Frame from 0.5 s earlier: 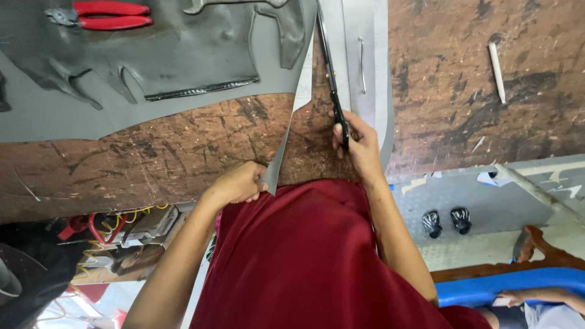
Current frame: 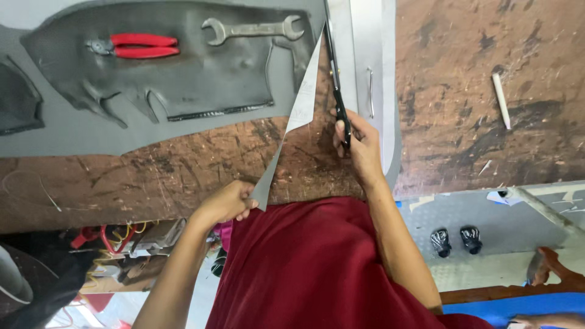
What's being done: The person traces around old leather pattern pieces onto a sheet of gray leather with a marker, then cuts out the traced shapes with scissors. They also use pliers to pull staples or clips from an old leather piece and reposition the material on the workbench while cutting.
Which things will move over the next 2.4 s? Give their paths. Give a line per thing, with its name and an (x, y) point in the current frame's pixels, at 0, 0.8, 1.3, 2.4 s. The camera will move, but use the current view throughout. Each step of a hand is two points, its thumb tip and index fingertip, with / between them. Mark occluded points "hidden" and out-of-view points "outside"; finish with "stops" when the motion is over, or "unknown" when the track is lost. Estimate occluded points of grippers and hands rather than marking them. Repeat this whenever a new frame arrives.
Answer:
large black-handled scissors: (336, 87) (332, 56) (331, 34) (323, 7)
gray leather sheet: (165, 69) (159, 58) (161, 46) (153, 22)
left hand: (257, 203)/(257, 206) (244, 204)/(242, 208) (236, 204)/(234, 204) (230, 195)/(230, 188)
right hand: (337, 125)/(333, 116) (331, 94)/(327, 85) (328, 70)/(324, 61) (319, 48)/(316, 39)

